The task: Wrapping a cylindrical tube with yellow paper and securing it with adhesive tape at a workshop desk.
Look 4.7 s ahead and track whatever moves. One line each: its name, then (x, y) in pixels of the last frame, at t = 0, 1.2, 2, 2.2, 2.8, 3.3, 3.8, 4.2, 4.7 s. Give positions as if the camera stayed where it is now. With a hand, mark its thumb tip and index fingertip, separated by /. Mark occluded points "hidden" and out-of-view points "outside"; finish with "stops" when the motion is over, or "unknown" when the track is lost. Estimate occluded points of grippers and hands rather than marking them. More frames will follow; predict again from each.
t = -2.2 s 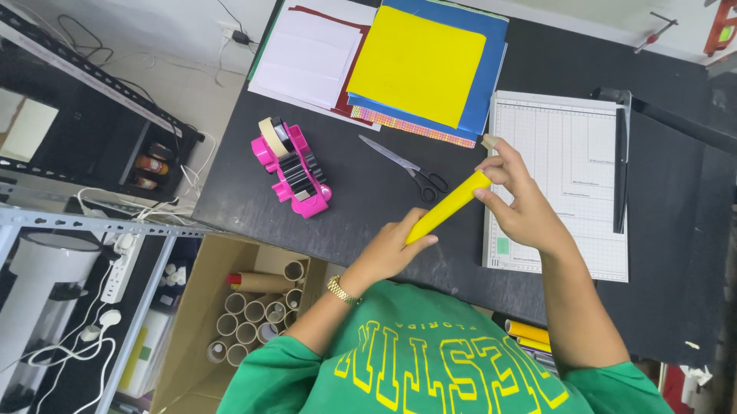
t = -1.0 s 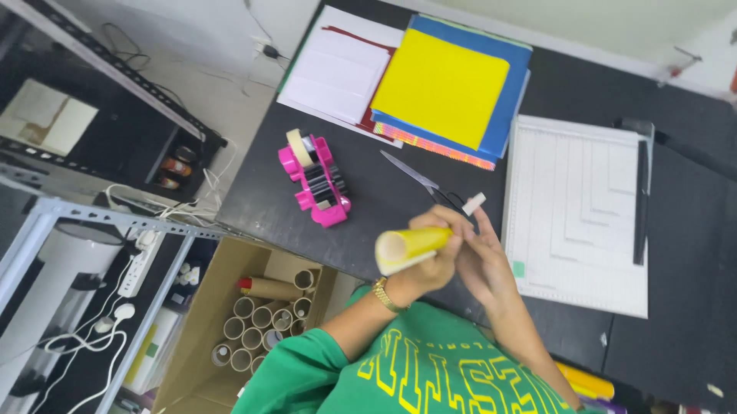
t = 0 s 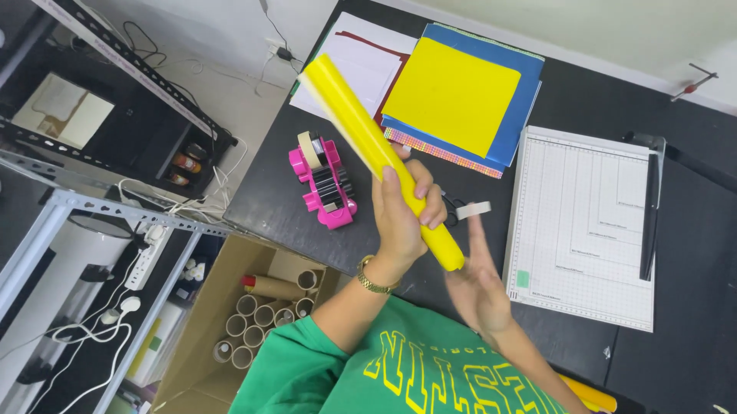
rolled yellow paper tube: (386, 164) (394, 172) (402, 182) (396, 177) (480, 270) (459, 225) (474, 232) (473, 248) (465, 236)
piece of masking tape: (473, 209) hidden (413, 244) (422, 243) (548, 147) (558, 187) (563, 190) (577, 185) (476, 247)
left hand: (383, 166)/(405, 158) (385, 158)/(401, 155) (389, 164)/(408, 165) (378, 161)/(396, 162) (469, 268)/(480, 282) (460, 226)/(459, 241) (476, 242)/(466, 248) (463, 255)/(482, 262) (465, 256)/(470, 251)
right hand: (480, 277)/(478, 208) (423, 311)/(457, 233) (405, 303)/(408, 237) (413, 299)/(421, 237) (613, 240)/(544, 143) (533, 205)/(569, 179) (484, 211)/(562, 194) (489, 215)/(578, 194) (475, 255)/(497, 209)

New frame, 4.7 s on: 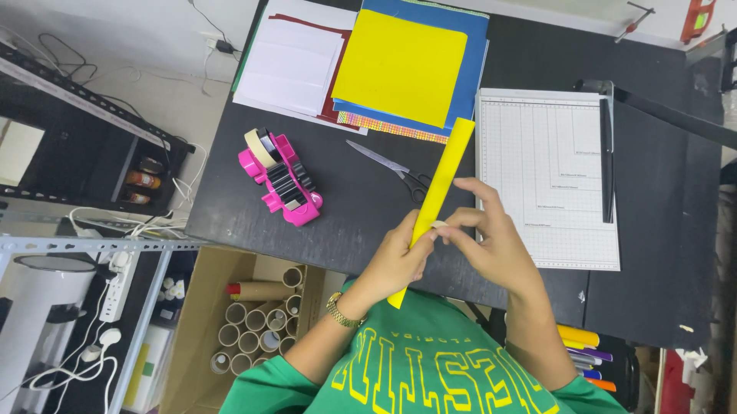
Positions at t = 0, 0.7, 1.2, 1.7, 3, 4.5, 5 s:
rolled yellow paper tube: (430, 213) (436, 210) (421, 206) (402, 215) (578, 387) (600, 403) hidden
piece of masking tape: (439, 224) (425, 219) (415, 216) (398, 217) hidden hidden hidden
left hand: (432, 233)/(437, 227) (429, 238)/(430, 221) (421, 229)/(416, 204) (402, 232)/(410, 203) (533, 340)/(531, 332) unknown
right hand: (439, 232)/(454, 182) (423, 219)/(477, 161) (422, 218)/(424, 219) (399, 216)/(405, 224) (587, 385)/(580, 376) (575, 367)/(591, 364) (431, 141)/(441, 116)

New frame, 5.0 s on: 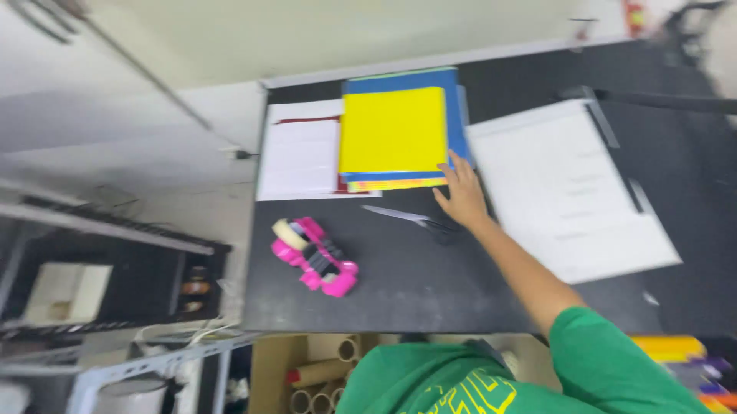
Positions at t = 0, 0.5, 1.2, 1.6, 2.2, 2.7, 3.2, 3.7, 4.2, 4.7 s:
yellow sheet with white backing: (394, 131) (390, 132) (426, 124) (419, 263) (423, 273) (422, 271) (415, 270) (422, 273) stops
right hand: (441, 189)/(443, 165) (399, 170)/(397, 153) (497, 115)/(488, 109) (481, 247)/(475, 242) (461, 299)/(455, 284) (446, 307)/(438, 293) (434, 298)/(430, 282) (443, 301)/(443, 288) (449, 302)/(450, 291) (450, 301)/(452, 295)

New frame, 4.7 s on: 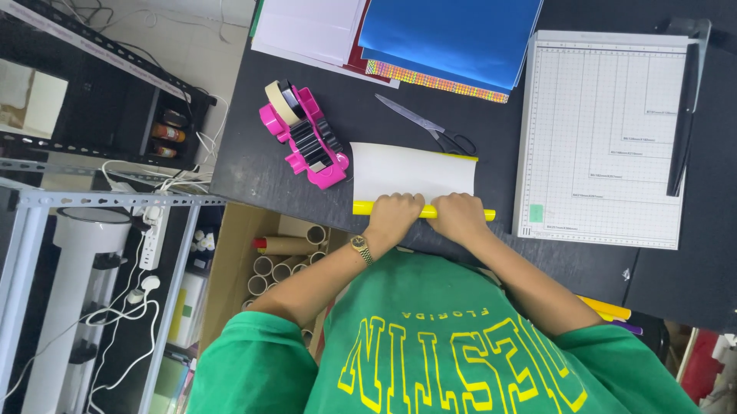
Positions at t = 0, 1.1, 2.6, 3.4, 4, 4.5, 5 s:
yellow sheet with white backing: (416, 184) (423, 191) (431, 197) (431, 199) (429, 202) stops
right hand: (436, 219)/(439, 214) (429, 222)/(434, 213) (431, 219)/(439, 214) (431, 218)/(438, 212) (431, 214)/(433, 203) stops

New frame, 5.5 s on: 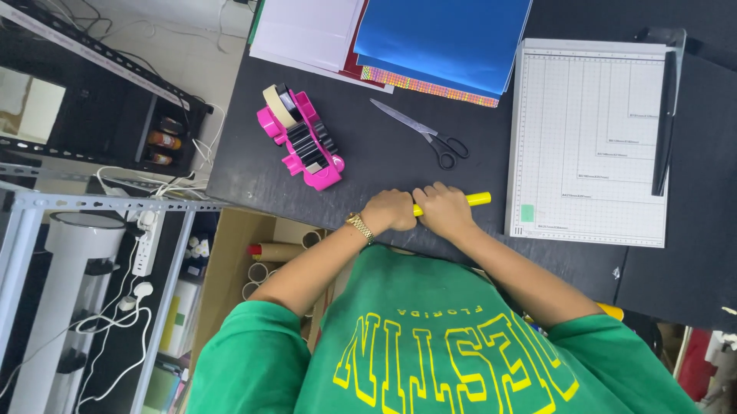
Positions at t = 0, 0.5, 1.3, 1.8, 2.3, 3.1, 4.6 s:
yellow sheet with white backing: (424, 208) (427, 213) (433, 194) (426, 210) (436, 188) (319, 199) (296, 173)
left hand: (414, 210)/(403, 212) (416, 206)/(415, 205) (430, 207)/(429, 207) (431, 209)/(429, 210) (430, 192)/(441, 216) (326, 207)/(336, 208) (308, 190)/(299, 175)
right hand: (423, 211)/(422, 201) (425, 220)/(431, 220) (414, 180)/(430, 182) (396, 197)/(423, 211) (443, 126)/(444, 152) (350, 148)/(334, 151) (312, 191)/(314, 182)

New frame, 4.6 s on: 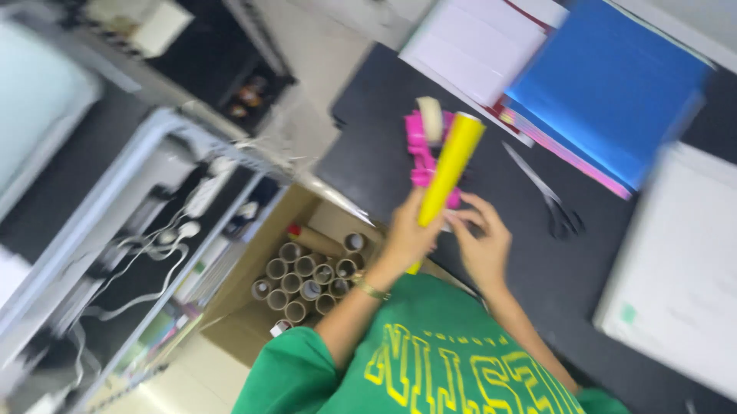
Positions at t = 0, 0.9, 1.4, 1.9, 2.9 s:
yellow sheet with white backing: (438, 193) (420, 209) (487, 218) (507, 218) (522, 236)
piece of masking tape: (449, 216) (444, 234) (512, 252) (519, 262) (533, 285)
curled piece of masking tape: hidden (477, 199) (515, 235) (529, 231) hidden
left hand: (444, 214)/(438, 197) (442, 222)/(433, 216) (509, 236)/(497, 212) (530, 233)/(517, 223) (538, 270)/(522, 238)
right hand: (447, 216)/(453, 209) (489, 226)/(492, 209) (524, 238)/(521, 239) (517, 236)/(529, 229) (518, 243)/(524, 243)

